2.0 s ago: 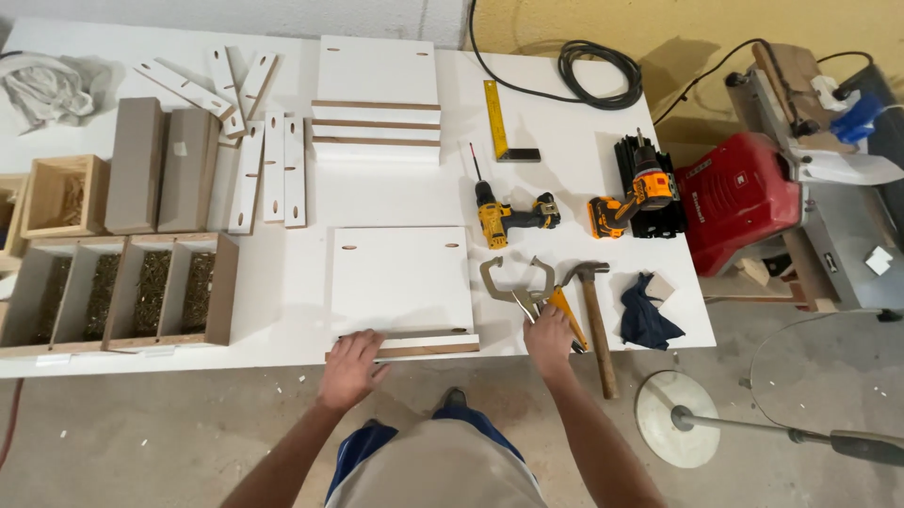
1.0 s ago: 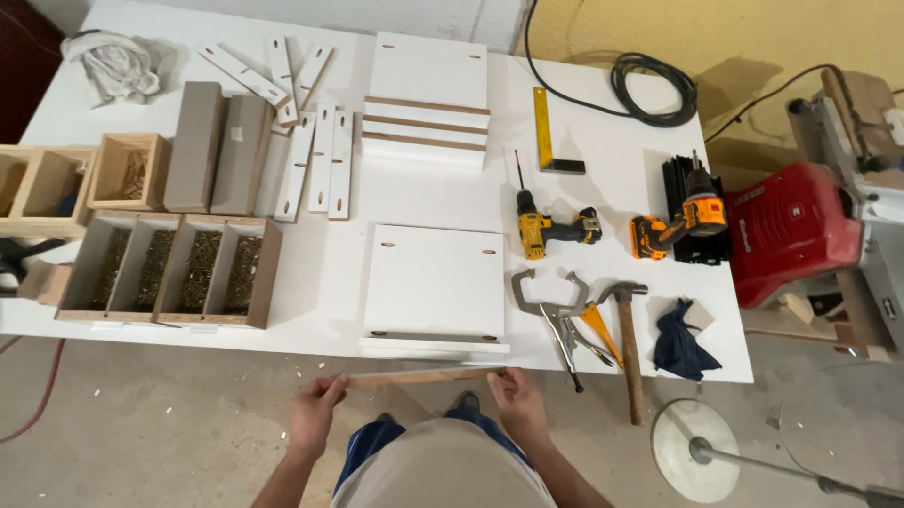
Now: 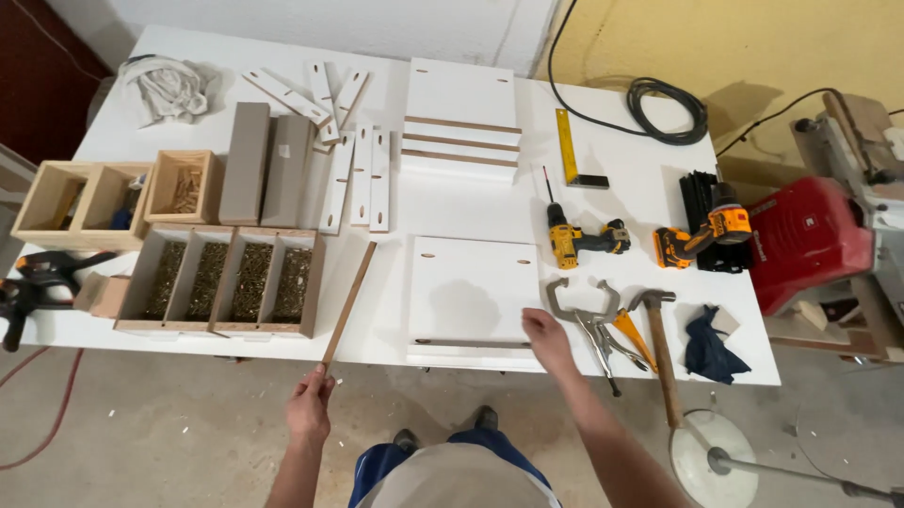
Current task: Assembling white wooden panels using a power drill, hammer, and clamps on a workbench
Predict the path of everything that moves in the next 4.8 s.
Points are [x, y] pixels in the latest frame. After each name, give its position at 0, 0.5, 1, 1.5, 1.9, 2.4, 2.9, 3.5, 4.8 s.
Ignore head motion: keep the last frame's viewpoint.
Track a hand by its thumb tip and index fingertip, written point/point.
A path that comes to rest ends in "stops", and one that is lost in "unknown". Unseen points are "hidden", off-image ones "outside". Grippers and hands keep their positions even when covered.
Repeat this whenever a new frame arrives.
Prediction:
white panel with attached rail: [473, 296] [473, 296] [478, 300] [469, 277] [476, 105] [464, 66] [461, 82] [462, 81] [477, 64]
left hand: [318, 368]/[317, 372] [394, 320]/[384, 328] [428, 306]/[417, 319] [402, 287]/[394, 283] [405, 131]/[395, 121] [407, 89]/[399, 81] [408, 105]/[401, 97] [412, 105]/[403, 97] [493, 304]/[495, 302]
right hand: [525, 323]/[521, 312] [545, 323]/[544, 316] [538, 317]/[546, 328] [538, 304]/[539, 297] [548, 127]/[553, 121] [519, 90]/[525, 86] [514, 110]/[517, 107] [514, 120]/[515, 119] [518, 294]/[498, 301]

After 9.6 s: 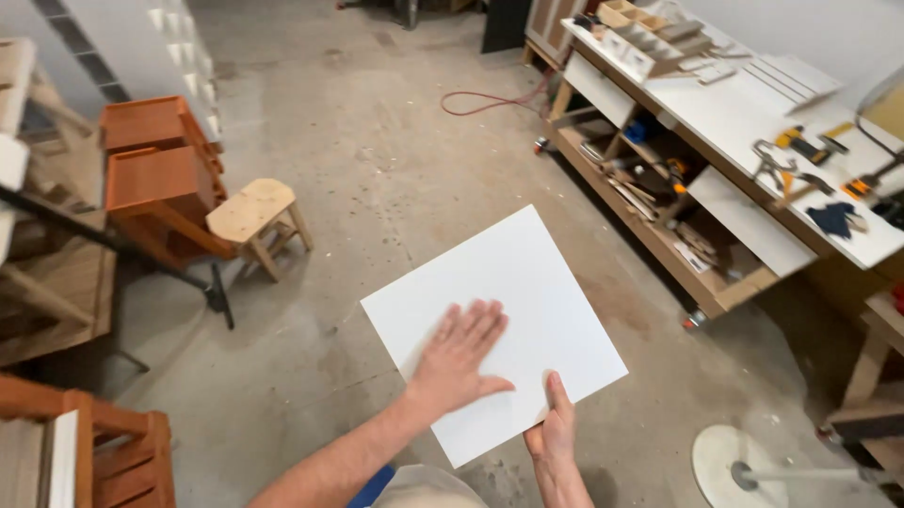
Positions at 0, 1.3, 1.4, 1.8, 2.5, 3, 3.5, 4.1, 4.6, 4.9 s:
narrow spacer strip with brown edge: hidden [674, 77] [674, 77] [674, 77] [674, 77] [674, 77] [673, 81] [715, 102] stops
white square panel with pocket holes: [497, 327] [682, 119] [689, 113] [705, 91] [725, 112] [721, 120] [728, 109] stops
left hand: [506, 380]/[492, 306] [628, 114]/[627, 136] [663, 96]/[666, 113] [686, 79]/[683, 83] [703, 105]/[696, 101] [700, 111]/[694, 103] [664, 86]/[663, 81] [704, 103]/[706, 105] [721, 80]/[710, 81] [716, 78]/[699, 78]
right hand: [553, 372]/[543, 355] [700, 153]/[703, 149] [702, 137]/[701, 121] [741, 104]/[753, 115] [745, 118]/[750, 131] [738, 134]/[751, 143] [743, 134]/[750, 144] [748, 124]/[759, 130] [751, 125]/[757, 133] [745, 137]/[751, 146]

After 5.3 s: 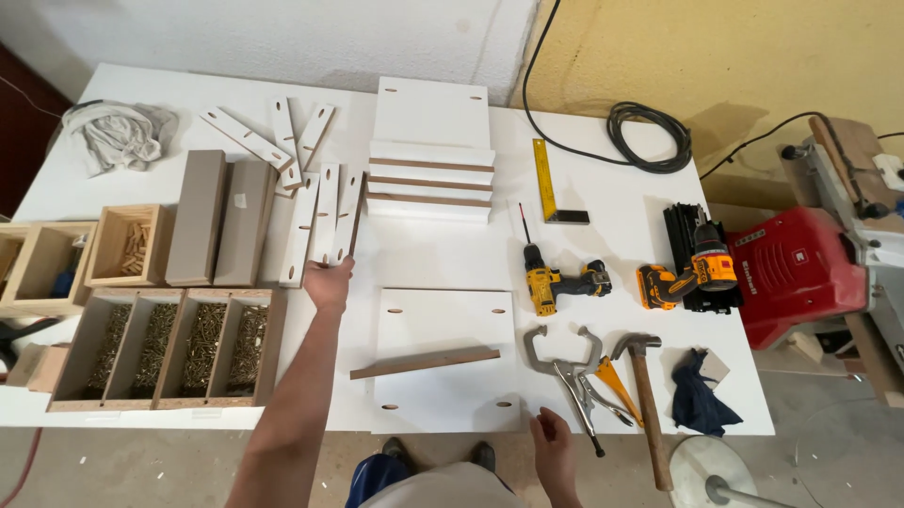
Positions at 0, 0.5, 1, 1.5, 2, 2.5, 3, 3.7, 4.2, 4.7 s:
white rail with pocket holes: [350, 216] [325, 263] [313, 488] [432, 445] [451, 398] [443, 396] stops
left hand: [348, 260]/[331, 269] [320, 350]/[328, 355] outside/[207, 491] [359, 435]/[354, 436] [399, 391]/[376, 400] [399, 393]/[373, 397] [390, 395]/[383, 405] [387, 396]/[370, 405] stops
right hand: [535, 420]/[540, 411] [407, 361]/[405, 342] [347, 507]/[346, 497] [490, 462]/[488, 423] [495, 408]/[526, 387] [500, 395]/[514, 397] [507, 396]/[504, 398] [501, 392]/[517, 399] stops

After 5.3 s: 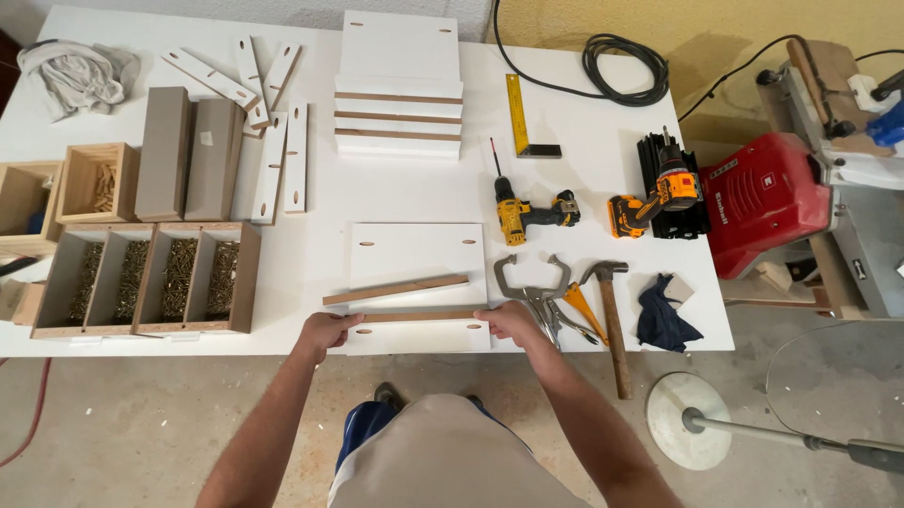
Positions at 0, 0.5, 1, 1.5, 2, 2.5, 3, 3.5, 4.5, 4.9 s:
narrow spacer strip with brown edge: [397, 288] [397, 288] [397, 288] [397, 288] [393, 287] [406, 343] [420, 345] stops
left hand: [362, 317]/[347, 331] [364, 316]/[347, 331] [364, 316]/[347, 331] [363, 311]/[346, 321] [331, 310]/[321, 285] [338, 353]/[325, 336] [358, 365]/[350, 339] [352, 360]/[350, 345] [351, 368]/[340, 351] [331, 365]/[344, 320]
right hand: [473, 313]/[488, 320] [474, 312]/[489, 318] [473, 313]/[490, 319] [468, 310]/[485, 310] [462, 284]/[459, 265] [473, 341]/[482, 329] [486, 352]/[492, 337] [488, 351]/[491, 338] [502, 351]/[503, 334] [505, 323]/[492, 315]

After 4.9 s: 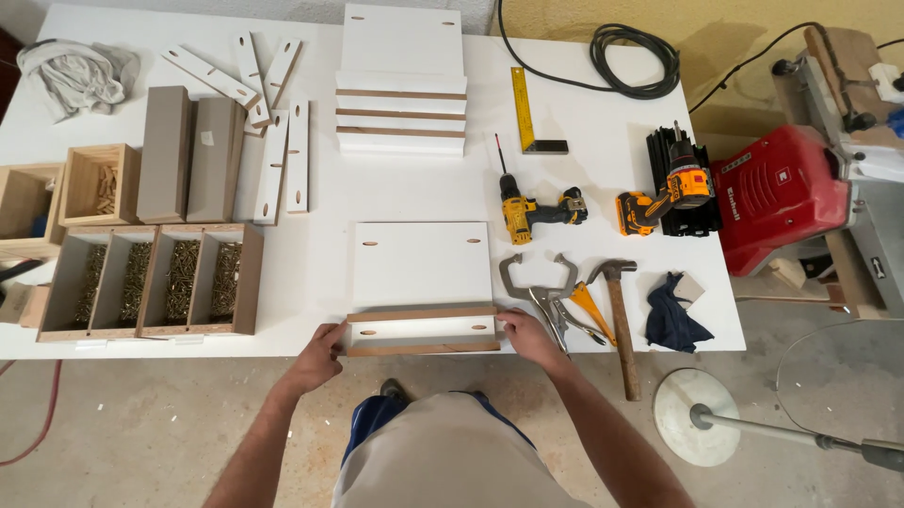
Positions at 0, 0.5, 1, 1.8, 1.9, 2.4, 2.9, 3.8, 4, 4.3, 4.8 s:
white rail with pocket holes: [422, 312] [425, 334] [422, 334] stops
left hand: [333, 368]/[346, 322] [335, 379]/[348, 340] [355, 362]/[347, 348] [358, 363]/[347, 351] [359, 363]/[347, 350] [358, 362]/[347, 351] [361, 362]/[348, 355] [356, 336]/[348, 347] stops
right hand: [508, 324]/[495, 316] [512, 349]/[500, 337] [485, 352]/[500, 346] [483, 355]/[499, 346] [483, 355]/[498, 345] [483, 354]/[498, 345] [483, 359]/[497, 357] [481, 331]/[494, 341] stops

